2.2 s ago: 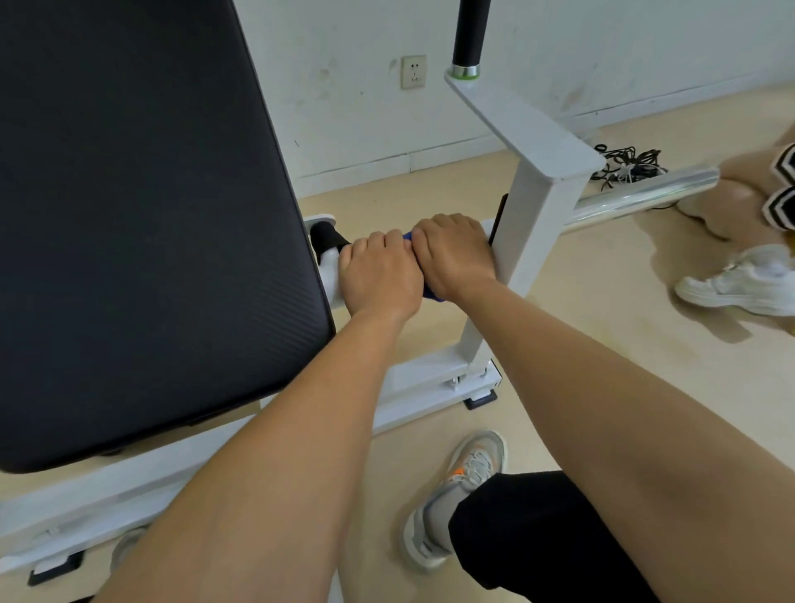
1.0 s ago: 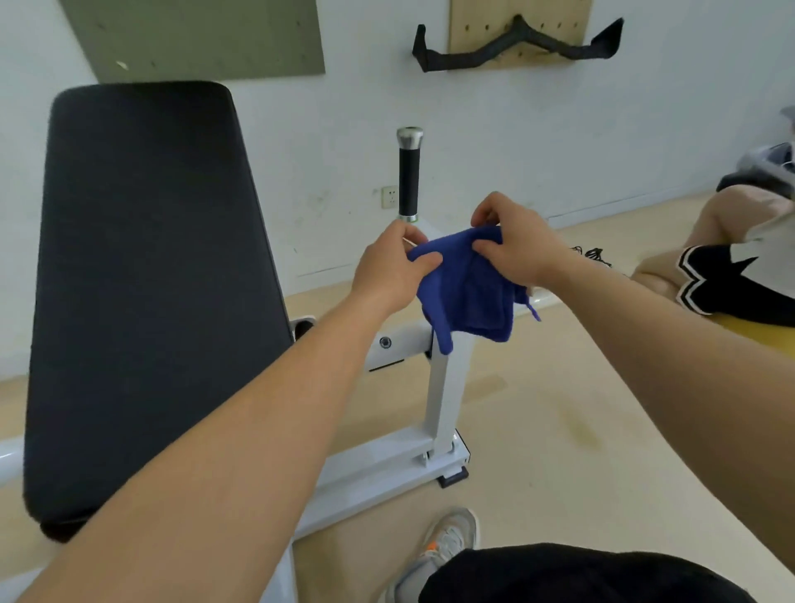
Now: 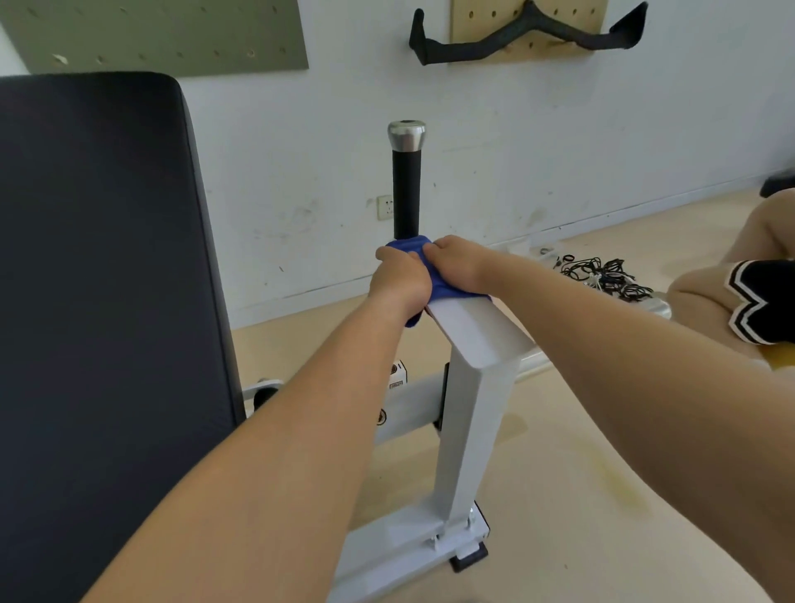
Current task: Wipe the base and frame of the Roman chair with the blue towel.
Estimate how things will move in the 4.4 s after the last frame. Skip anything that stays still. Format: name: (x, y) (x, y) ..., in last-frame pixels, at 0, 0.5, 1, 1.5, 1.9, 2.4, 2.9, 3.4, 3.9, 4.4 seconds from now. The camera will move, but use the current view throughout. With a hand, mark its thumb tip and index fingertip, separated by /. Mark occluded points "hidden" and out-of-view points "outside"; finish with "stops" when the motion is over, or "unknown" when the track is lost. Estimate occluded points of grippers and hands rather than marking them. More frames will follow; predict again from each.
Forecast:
blue towel: (430, 270) (482, 334) (435, 278) (471, 322) (498, 371) (498, 408) (491, 377) (489, 403) (483, 407) (486, 396)
left hand: (405, 253)/(387, 255) (455, 321)/(420, 315) (411, 261)/(398, 265) (447, 305)/(416, 298) (479, 390)/(449, 341) (473, 442)/(461, 387) (467, 389)/(473, 359) (473, 410)/(473, 381) (469, 413)/(441, 365) (473, 401)/(449, 354)
right hand: (429, 247)/(429, 268) (484, 306)/(478, 321) (432, 252)/(432, 268) (467, 293)/(466, 302) (525, 367)/(525, 323) (532, 420)/(519, 379) (519, 375)/(517, 325) (520, 394)/(496, 368) (512, 401)/(489, 409) (505, 387)/(487, 381)

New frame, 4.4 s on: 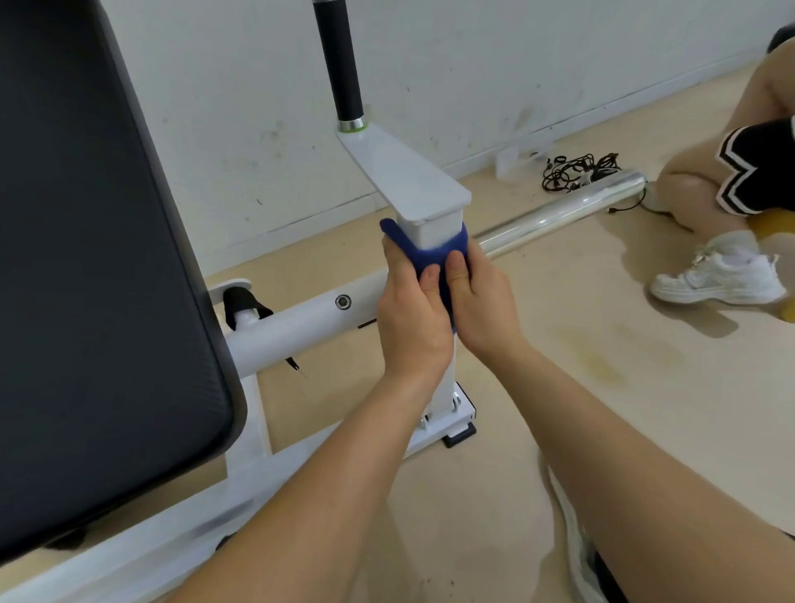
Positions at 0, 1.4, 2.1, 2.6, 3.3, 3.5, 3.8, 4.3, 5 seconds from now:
blue towel: (437, 264) (438, 335) (432, 391) (441, 357) (439, 400) (430, 445) (443, 464) (436, 418) (454, 392)
left hand: (424, 269)/(398, 227) (425, 336)/(419, 318) (430, 390)/(423, 376) (426, 356)/(416, 348) (432, 395)/(426, 408) (427, 425)/(428, 440) (428, 450)/(441, 441) (361, 400)/(372, 395) (392, 417)/(403, 412)
right hand: (454, 251)/(440, 251) (454, 327)/(443, 331) (454, 385)/(442, 384) (454, 353)/(445, 343) (449, 390)/(442, 387) (442, 420)/(423, 431) (451, 440)/(444, 436) (447, 411)/(458, 397) (461, 399)/(451, 377)

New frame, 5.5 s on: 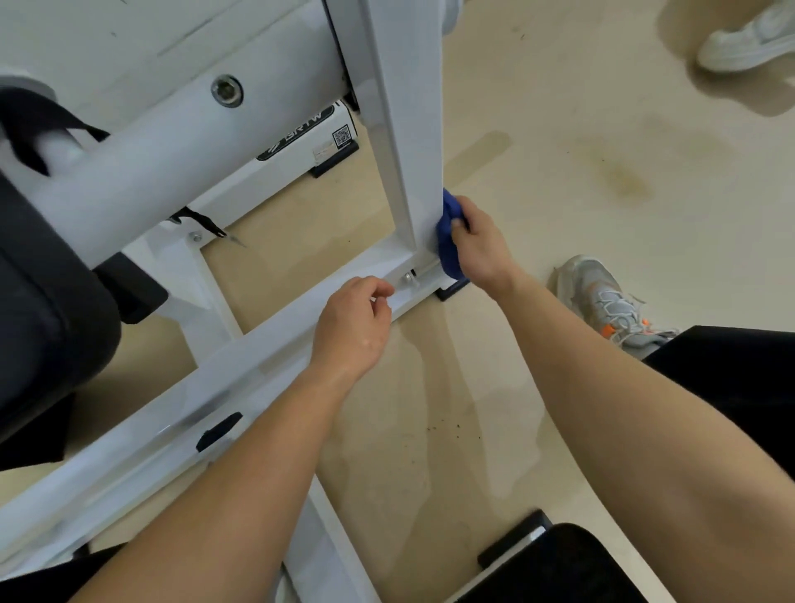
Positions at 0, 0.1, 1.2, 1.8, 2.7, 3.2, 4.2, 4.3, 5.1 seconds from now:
blue towel: (450, 233) (453, 255) (380, 338) (368, 325) (298, 372) (381, 319) (315, 367) (318, 366) (248, 495)
left hand: (375, 295)/(389, 288) (380, 305)/(391, 298) (359, 352)/(359, 354) (362, 373)/(347, 333) (328, 411)/(276, 383) (383, 358)/(355, 321) (314, 412)/(296, 370) (317, 406)/(298, 366) (240, 511)/(232, 498)
right hand: (461, 227)/(436, 221) (464, 244)/(445, 244) (388, 307)/(406, 300) (384, 341)/(373, 305) (320, 406)/(302, 355) (413, 336)/(391, 295) (343, 374)/(322, 346) (351, 372)/(333, 352) (264, 485)/(250, 476)

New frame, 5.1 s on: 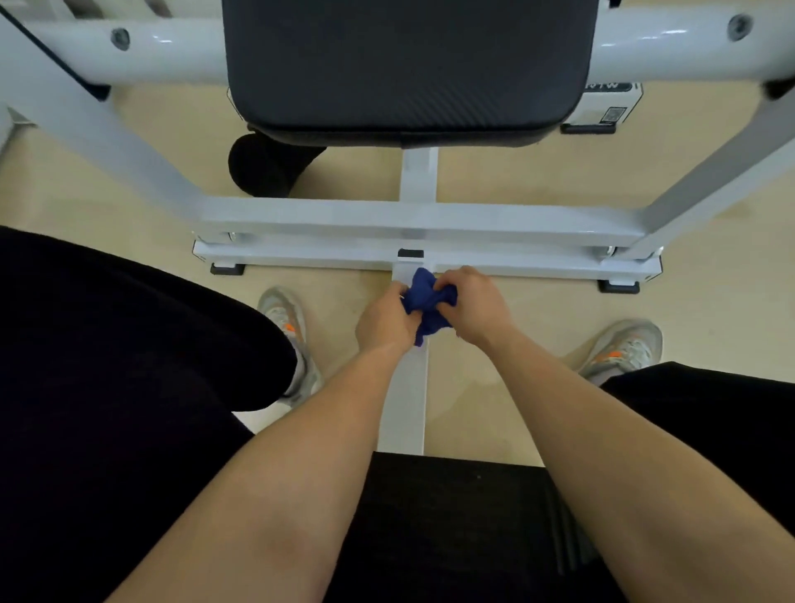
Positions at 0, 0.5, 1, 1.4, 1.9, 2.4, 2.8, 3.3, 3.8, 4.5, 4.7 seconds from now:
blue towel: (426, 303) (414, 290) (411, 279) (413, 280) (413, 275) (412, 312) (400, 350) (412, 335) (407, 382) (410, 328) (409, 346)
left hand: (414, 309)/(409, 299) (407, 313)/(397, 297) (394, 282)/(389, 270) (402, 273)/(398, 266) (397, 279)/(403, 279) (399, 304)/(391, 301) (378, 333)/(361, 328) (396, 317)/(392, 314) (393, 367)/(391, 373) (395, 311)/(395, 311) (397, 334)/(396, 330)
right hand: (446, 304)/(436, 293) (431, 299)/(426, 297) (421, 280)/(421, 280) (421, 270)/(424, 280) (416, 271)/(419, 280) (422, 300)/(429, 309) (417, 331)/(433, 334) (425, 319)/(425, 326) (414, 376)/(426, 380) (424, 314)/(428, 322) (421, 336)/(428, 348)

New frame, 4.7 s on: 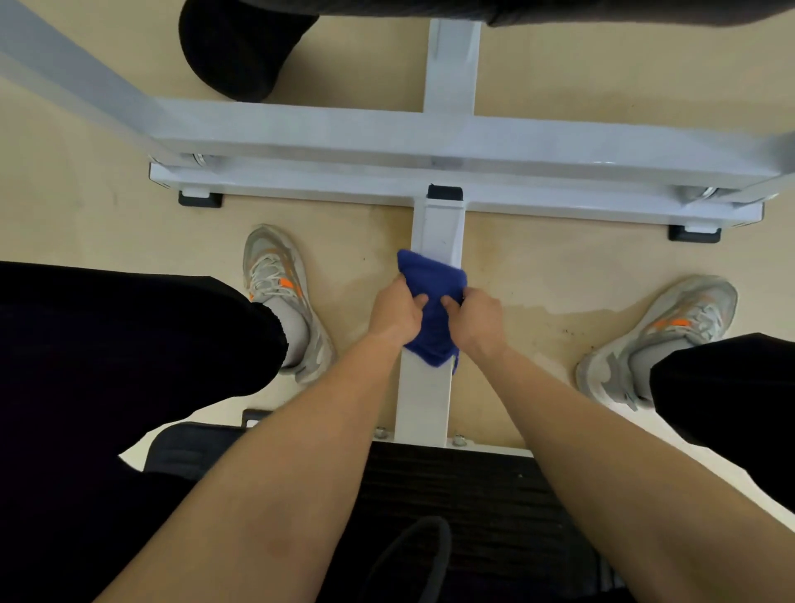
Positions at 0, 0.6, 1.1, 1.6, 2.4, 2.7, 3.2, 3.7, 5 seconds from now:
blue towel: (434, 306) (397, 290) (336, 224) (361, 189) (261, 182) (281, 183) (350, 190) (287, 185) (240, 198)
left hand: (420, 293)/(417, 285) (380, 278)/(367, 272) (316, 230)/(315, 214) (354, 222)/(324, 170) (257, 215)/(239, 174) (269, 216)/(258, 172) (332, 221)/(335, 172) (267, 190)/(266, 179) (215, 190)/(223, 194)
right hand: (449, 295)/(456, 308) (411, 279)/(427, 277) (361, 225)/(354, 217) (367, 220)/(385, 179) (299, 225)/(274, 180) (317, 226)/(301, 176) (368, 229)/(377, 183) (326, 218)/(301, 178) (297, 228)/(282, 211)

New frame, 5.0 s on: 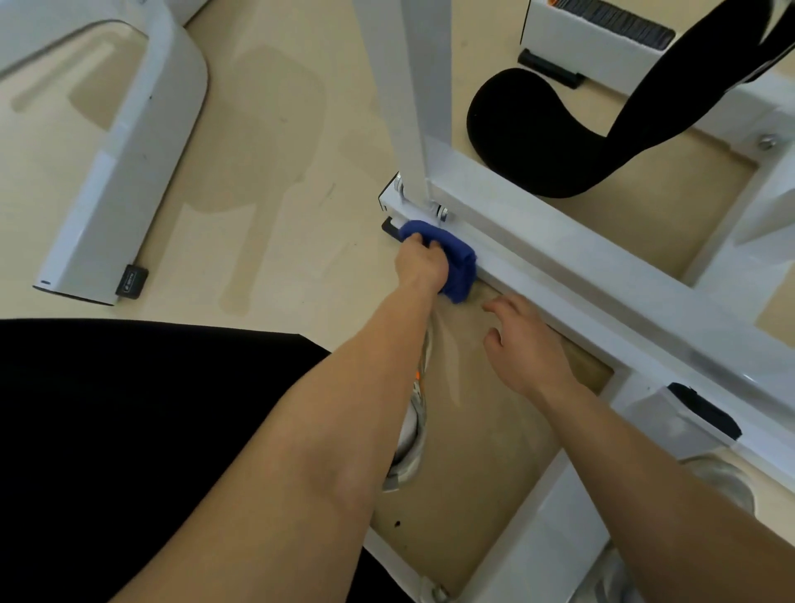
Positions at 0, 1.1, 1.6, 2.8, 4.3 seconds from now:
blue towel: (445, 257) (601, 362) (571, 439) (605, 516) (622, 522)
left hand: (431, 241)/(430, 244) (605, 349)/(587, 351) (557, 441)/(557, 432) (620, 503)/(617, 470) (581, 460)/(588, 450)
right hand: (493, 326)/(484, 299) (630, 472)/(611, 450) (694, 474)/(676, 460) (660, 529)/(659, 471) (650, 508)/(650, 488)

